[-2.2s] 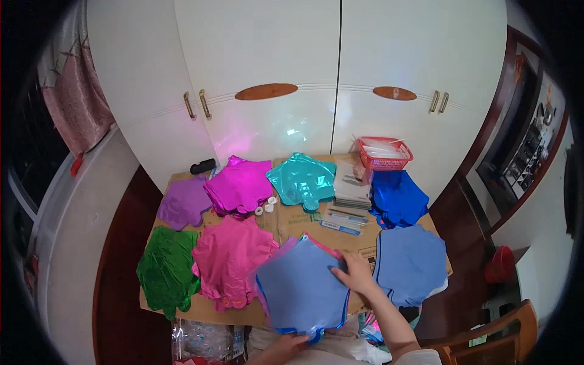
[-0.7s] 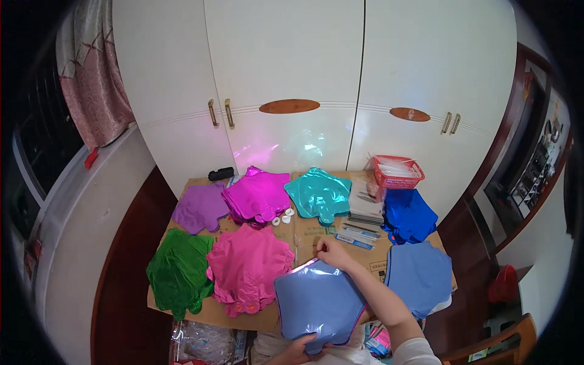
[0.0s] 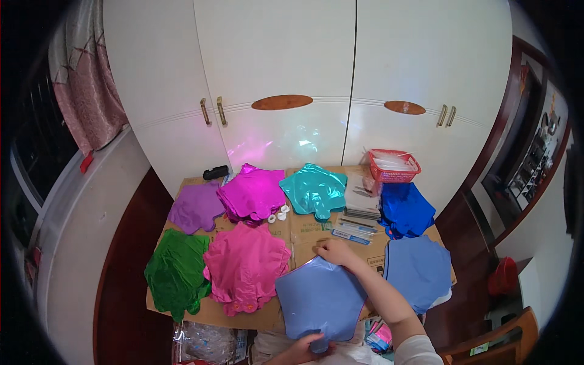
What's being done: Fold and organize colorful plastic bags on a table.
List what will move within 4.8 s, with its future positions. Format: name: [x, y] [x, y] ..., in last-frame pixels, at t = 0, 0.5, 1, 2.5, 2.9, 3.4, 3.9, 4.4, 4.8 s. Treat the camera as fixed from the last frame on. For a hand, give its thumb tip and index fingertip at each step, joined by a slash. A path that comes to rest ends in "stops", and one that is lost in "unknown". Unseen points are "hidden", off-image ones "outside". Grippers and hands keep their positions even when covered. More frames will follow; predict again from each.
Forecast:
bunch of star-shaped foil balloons, blue and pink: [320, 302] [320, 299] [322, 294] [328, 290] [335, 290] [336, 292] [335, 293] [335, 289] [335, 288]
left hand: [318, 332]/[329, 336] [320, 325]/[333, 332] [326, 324]/[336, 330] [303, 298]/[292, 292] [316, 300]/[309, 299] [322, 302]/[313, 294] [315, 310]/[316, 277] [314, 309]/[315, 274] [309, 269]/[311, 249]
right hand: [315, 248]/[320, 251] [316, 249]/[321, 250] [321, 245]/[326, 245] [317, 287]/[312, 273] [318, 286]/[316, 274] [323, 276]/[328, 272] [325, 276]/[329, 269] [321, 313]/[321, 287] [321, 321]/[321, 288]

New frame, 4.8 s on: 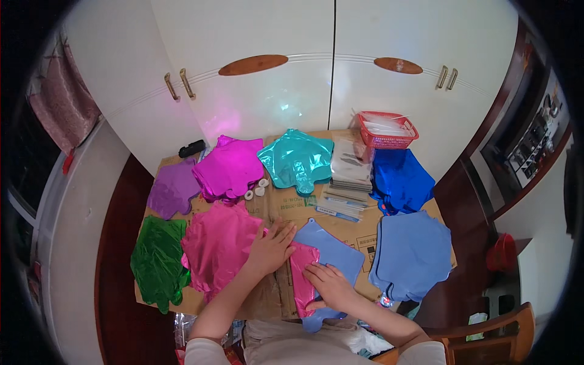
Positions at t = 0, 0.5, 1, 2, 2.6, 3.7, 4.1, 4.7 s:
bunch of star-shaped foil balloons, blue and pink: [322, 271] [321, 273] [323, 274] [317, 260] [307, 254] [309, 257] [308, 257] [304, 252]
left hand: [293, 249]/[294, 227] [301, 308]/[305, 262] [303, 314]/[313, 267] [314, 300]/[310, 258] [305, 282]/[302, 261] [296, 250]/[292, 248] [293, 251]/[289, 250] [322, 280]/[332, 261]
right hand: [307, 308]/[306, 271] [310, 305]/[310, 270] [340, 256]/[346, 237] [340, 267]/[359, 237] [317, 288]/[320, 268] [318, 290]/[317, 274] [317, 292]/[315, 276] [315, 296]/[316, 279]

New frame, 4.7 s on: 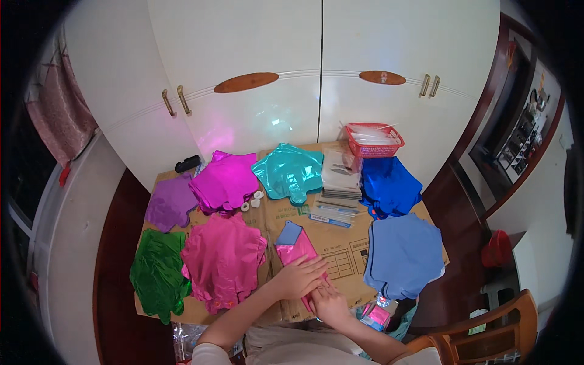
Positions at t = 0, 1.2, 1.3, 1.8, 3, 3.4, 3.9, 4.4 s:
bunch of star-shaped foil balloons, blue and pink: [299, 259] [307, 272] [307, 272] [306, 270] [303, 261] [305, 264] [315, 283] [317, 288]
left hand: [319, 284]/[327, 265] [310, 258]/[307, 234] [309, 255]/[307, 233] [296, 253]/[282, 228] [297, 270]/[287, 264] [296, 270]/[286, 265] [296, 283]/[303, 271] [294, 286]/[304, 273]
right hand: [313, 300]/[313, 284] [328, 302]/[318, 285] [328, 304]/[318, 287] [318, 291]/[311, 279] [312, 284]/[305, 272] [309, 283]/[313, 266] [315, 286]/[315, 270] [324, 271]/[312, 263]

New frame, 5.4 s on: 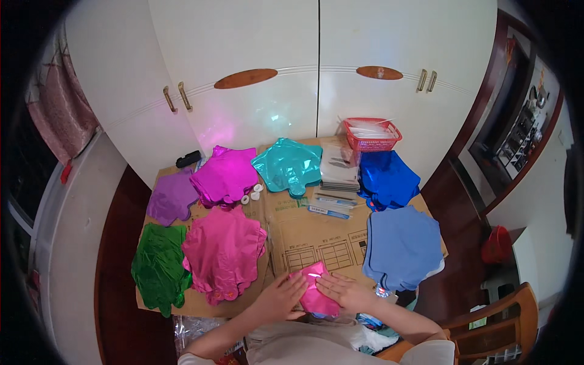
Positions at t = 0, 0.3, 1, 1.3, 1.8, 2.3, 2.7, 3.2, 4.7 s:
bunch of star-shaped foil balloons, blue and pink: [316, 290] [315, 300] [308, 281] [308, 280] [309, 279] [308, 277] [304, 269] stops
left hand: [302, 309]/[307, 285] [303, 316]/[309, 303] [292, 282]/[292, 280] [291, 281]/[291, 281] [293, 279]/[292, 279] [288, 275]/[285, 268] [289, 272]/[285, 263] [285, 267]/[290, 265] [287, 262]/[286, 258]
right hand: [333, 302]/[319, 284] [335, 307]/[321, 298] [323, 272]/[319, 273] [319, 268]/[317, 266] [318, 271]/[317, 264] [315, 264]/[314, 260] [317, 258]/[319, 257] [323, 263]/[322, 262] [314, 259]/[313, 258]

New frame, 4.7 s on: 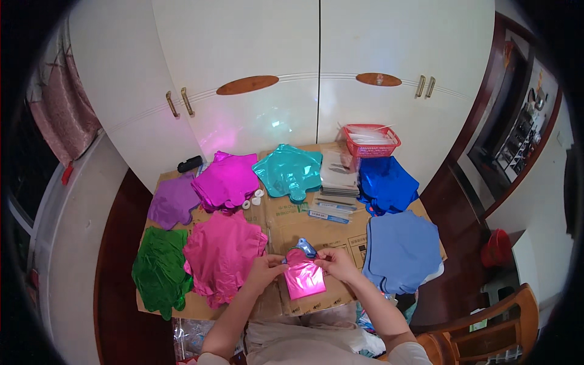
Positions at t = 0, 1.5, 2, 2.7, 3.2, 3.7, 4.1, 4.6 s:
bunch of star-shaped foil balloons, blue and pink: [304, 273] [304, 281] [305, 279] [304, 288] [308, 299] [308, 300] [317, 297] [308, 274]
flat packaging sleeve with blue header: hidden hidden hidden hidden [336, 188] [336, 190] [333, 210] [311, 272]
left hand: [288, 266]/[287, 262] [285, 284]/[287, 276] [285, 287]/[287, 276] [295, 250]/[295, 244] [327, 200]/[329, 201] [328, 196]/[327, 195] [326, 206]/[326, 204] [281, 300]/[284, 295]
right hand: [314, 263]/[314, 262] [314, 277]/[308, 264] [314, 285]/[309, 267] [303, 315]/[309, 282] [311, 317]/[313, 293] [312, 316]/[313, 292] [327, 304]/[325, 293] [311, 276]/[306, 271]

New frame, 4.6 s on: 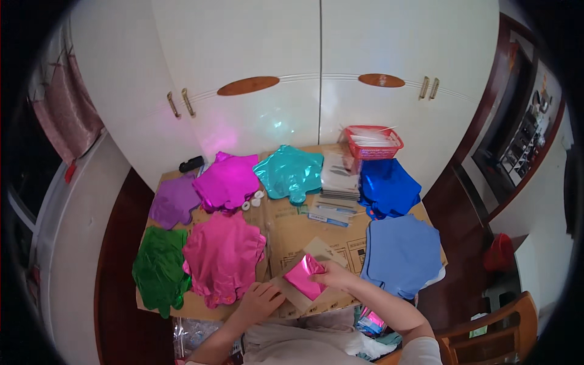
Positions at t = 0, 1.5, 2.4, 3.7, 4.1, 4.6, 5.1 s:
small white ribbon roll: [245, 206] [245, 206] [245, 206] [297, 265] hidden hidden hidden
left hand: [277, 302]/[281, 298] [298, 319]/[301, 297] [293, 302]/[303, 293] [309, 309]/[311, 296] stops
right hand: [308, 279]/[304, 274] [304, 287]/[299, 266] [289, 270]/[279, 256] [301, 272]/[293, 260] [299, 278]/[299, 276] [284, 271]/[268, 262] [287, 270]/[268, 262]

